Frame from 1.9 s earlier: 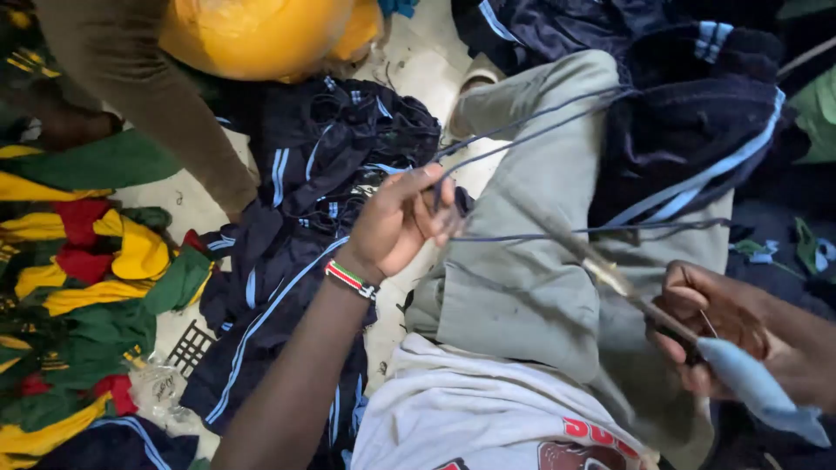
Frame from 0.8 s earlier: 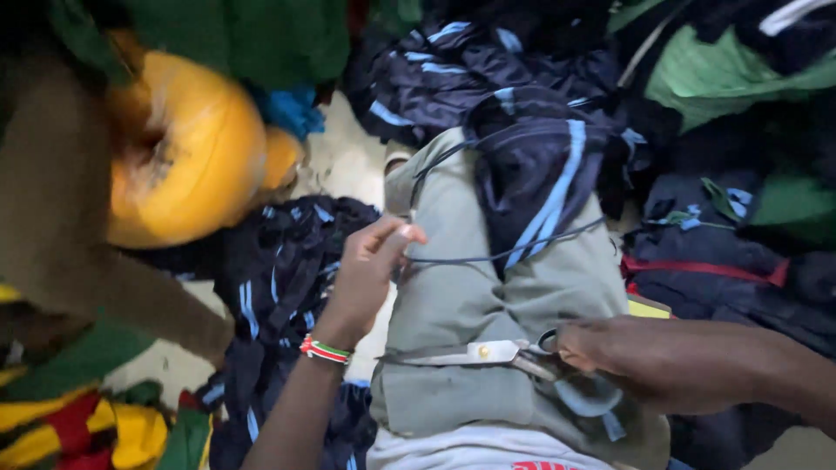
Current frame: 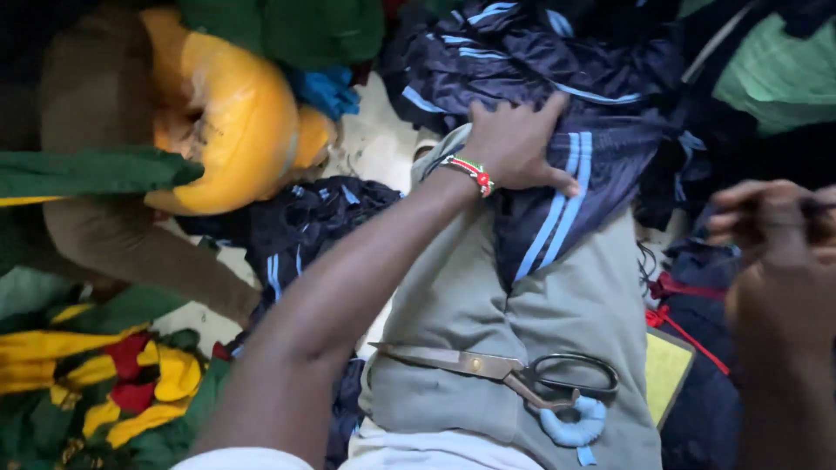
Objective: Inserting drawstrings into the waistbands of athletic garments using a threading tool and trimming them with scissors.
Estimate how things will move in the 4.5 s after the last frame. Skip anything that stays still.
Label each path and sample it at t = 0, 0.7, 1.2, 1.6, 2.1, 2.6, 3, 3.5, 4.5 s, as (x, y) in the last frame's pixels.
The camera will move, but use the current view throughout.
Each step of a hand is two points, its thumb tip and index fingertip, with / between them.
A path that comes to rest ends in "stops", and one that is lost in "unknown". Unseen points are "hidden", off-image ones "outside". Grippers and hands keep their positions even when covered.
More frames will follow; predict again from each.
navy track pants with light blue stripes: (568, 183) (281, 247) hidden hidden hidden hidden hidden hidden hidden
navy drawstring cord: (712, 215) (792, 147) outside outside (770, 150) (727, 175) (657, 178) (636, 187) (633, 196)
thin metal threading needle: hidden hidden hidden hidden (695, 210) (683, 207) (648, 221) (606, 238) (583, 249)
left hand: (575, 197)/(557, 100) (50, 329)/(39, 306) (137, 340)/(147, 308) (436, 209)/(440, 194) (684, 226)/(692, 220) (628, 219)/(630, 215) (625, 202)/(630, 182) (621, 194)/(624, 166) (616, 210)/(623, 185)
right hand: (784, 193)/(775, 200) (797, 134)/(807, 139) (805, 108)/outside (796, 138)/outside (735, 153)/(717, 155) (754, 199)/(767, 194) (676, 206)/(686, 186) (647, 206)/(646, 192) (613, 201)/(600, 202)

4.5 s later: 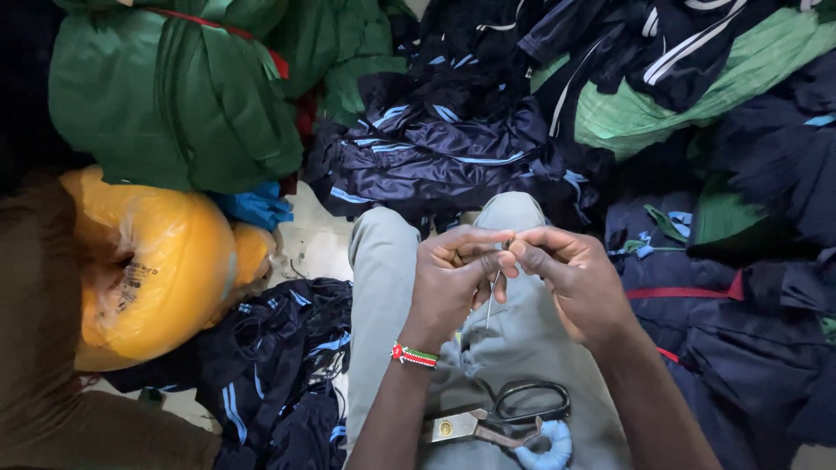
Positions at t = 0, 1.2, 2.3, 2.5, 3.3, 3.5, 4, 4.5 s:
navy drawstring cord: (509, 243) (517, 241) (528, 242) (530, 250) (566, 221) (554, 227) (553, 224) hidden
thin metal threading needle: (491, 295) (497, 275) (514, 275) hidden hidden hidden hidden (525, 226)
left hand: (505, 255)/(504, 233) (511, 240)/(520, 225) (522, 245)/(520, 234) (530, 256)/(519, 232) (520, 245)/(527, 243) (535, 238)/(541, 231) (507, 236)/(513, 231) (452, 201)/(455, 214)
right hand: (496, 251)/(487, 254) (520, 243)/(513, 236) (531, 245)/(523, 239) (527, 249)/(524, 256) (639, 200)/(665, 155) (556, 245)/(554, 215) (595, 231)/(602, 188) (543, 219)/(550, 246)

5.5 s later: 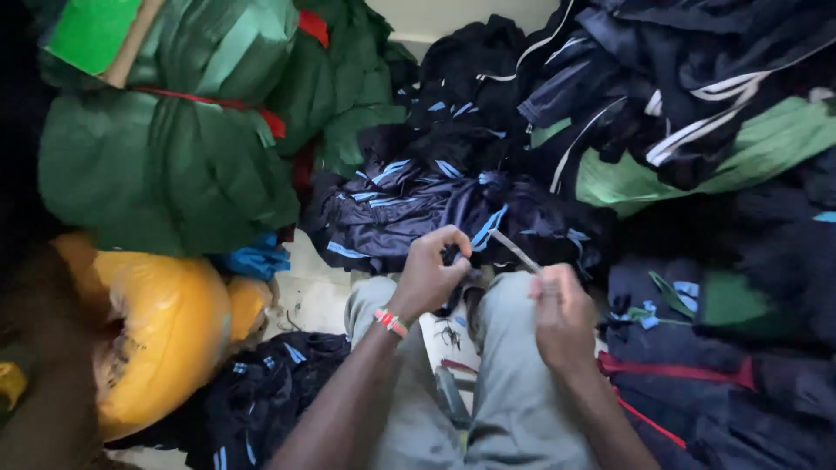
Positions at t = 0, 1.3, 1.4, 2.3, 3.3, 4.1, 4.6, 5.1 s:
navy track pants with light blue stripes: (464, 228) (529, 289) (529, 287) (505, 325) (510, 330) (514, 327) (521, 326) (526, 322)
thin metal threading needle: (515, 251) (652, 180) (658, 184) (537, 296) hidden hidden hidden hidden
left hand: (465, 266)/(469, 258) (429, 309)/(457, 265) (430, 316)/(458, 276) (488, 337)/(521, 289) (513, 309)/(509, 304) (511, 305)/(513, 293) (495, 318)/(504, 309) (515, 304)/(501, 307)
right hand: (545, 279)/(537, 296) (622, 222)/(640, 239) (628, 225)/(656, 247) (568, 300)/(609, 331) (502, 307)/(491, 273) (509, 301)/(504, 286) (538, 297)/(550, 303) (617, 249)/(517, 286)

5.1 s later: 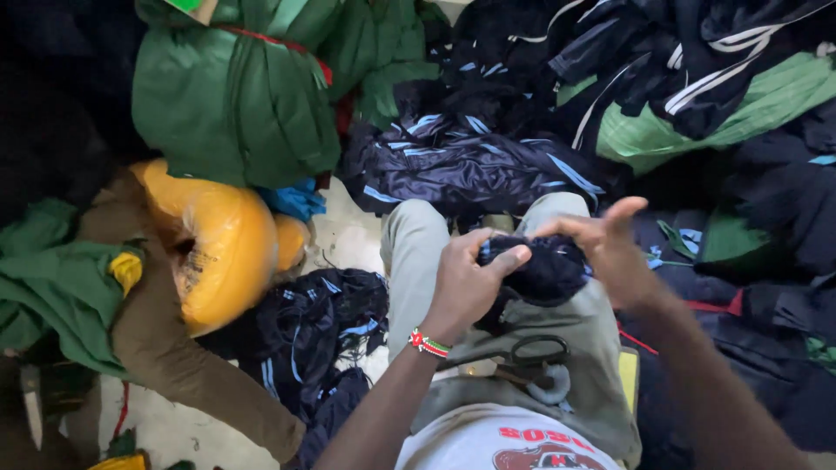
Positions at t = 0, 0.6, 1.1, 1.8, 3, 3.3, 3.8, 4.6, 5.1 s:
navy track pants with light blue stripes: (538, 272) (561, 255) (544, 256) (542, 224) (544, 259) (544, 270) (535, 263) (438, 250) (547, 256)
left hand: (527, 253)/(513, 257) (560, 250)/(556, 257) (507, 240)/(523, 215) (546, 182)/(547, 165) (527, 232)/(539, 225) (524, 236)/(542, 237) (532, 222)/(511, 256) (363, 255)/(370, 187) (535, 230)/(532, 221)
right hand: (639, 196)/(528, 239) (573, 268)/(582, 237) (554, 232)/(549, 219) (530, 182)/(536, 158) (574, 197)/(577, 198) (535, 193)/(544, 218) (576, 220)/(577, 241) (721, 222)/(732, 202) (593, 209)/(612, 200)

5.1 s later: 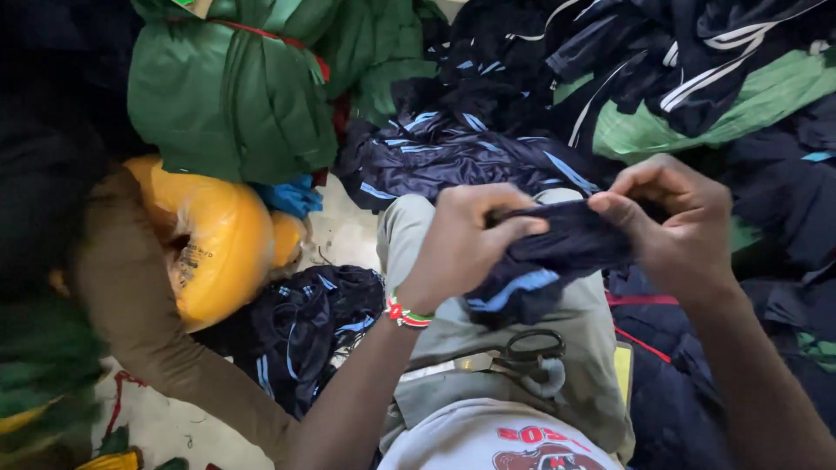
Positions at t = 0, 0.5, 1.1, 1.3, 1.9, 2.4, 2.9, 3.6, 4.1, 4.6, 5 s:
navy track pants with light blue stripes: (549, 255) (543, 247) (551, 260) (551, 263) (545, 271) (525, 256) (500, 248) (493, 254) (496, 257) (502, 249) (507, 231)
left hand: (537, 228)/(535, 220) (470, 244)/(495, 227) (515, 245)/(518, 236) (518, 245)/(521, 238) (516, 255)/(520, 253) (507, 223)/(505, 223) (480, 219)/(480, 215) (489, 224)/(493, 212) (493, 233)/(493, 227) (500, 220)/(496, 232) (457, 223)/(464, 236)
right hand: (595, 209)/(614, 201) (587, 222)/(591, 218) (590, 236)/(586, 222) (591, 237)/(584, 232) (572, 249)/(573, 238) (540, 226)/(546, 213) (512, 217)/(522, 212) (490, 228)/(493, 212) (509, 213)/(518, 220) (522, 198)/(513, 220) (577, 187)/(578, 198)

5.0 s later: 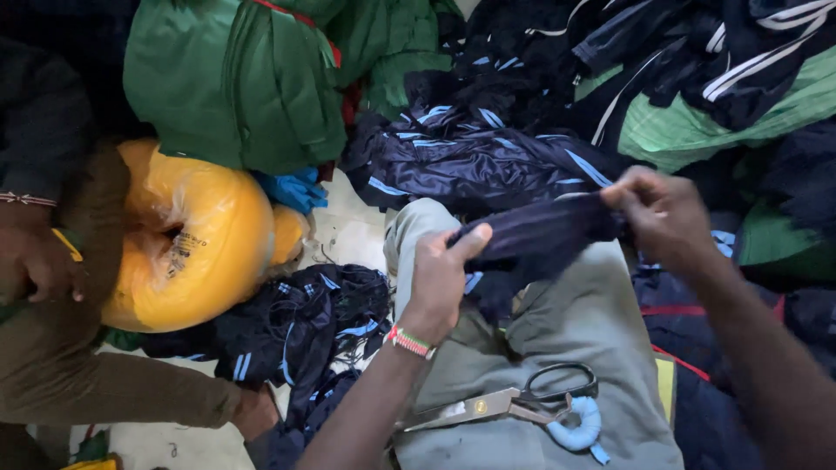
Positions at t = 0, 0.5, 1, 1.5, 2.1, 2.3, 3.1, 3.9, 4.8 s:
navy track pants with light blue stripes: (533, 245) (560, 239) (594, 262) (568, 264) (552, 265) (552, 270) (550, 278) (581, 251) (559, 280)
left hand: (480, 235)/(487, 249) (490, 255)/(518, 280) (553, 234)/(545, 233) (533, 236)/(532, 225) (489, 257)/(516, 236) (532, 253)/(541, 241) (548, 253)/(550, 250) (536, 234)/(528, 265) (529, 254)/(531, 244)
right hand: (611, 199)/(611, 211) (653, 182)/(659, 168) (625, 221)/(643, 206) (597, 221)/(588, 212) (593, 223)/(598, 229) (569, 225)/(566, 222) (555, 233)/(564, 235) (646, 193)/(667, 205) (569, 239)/(571, 242)

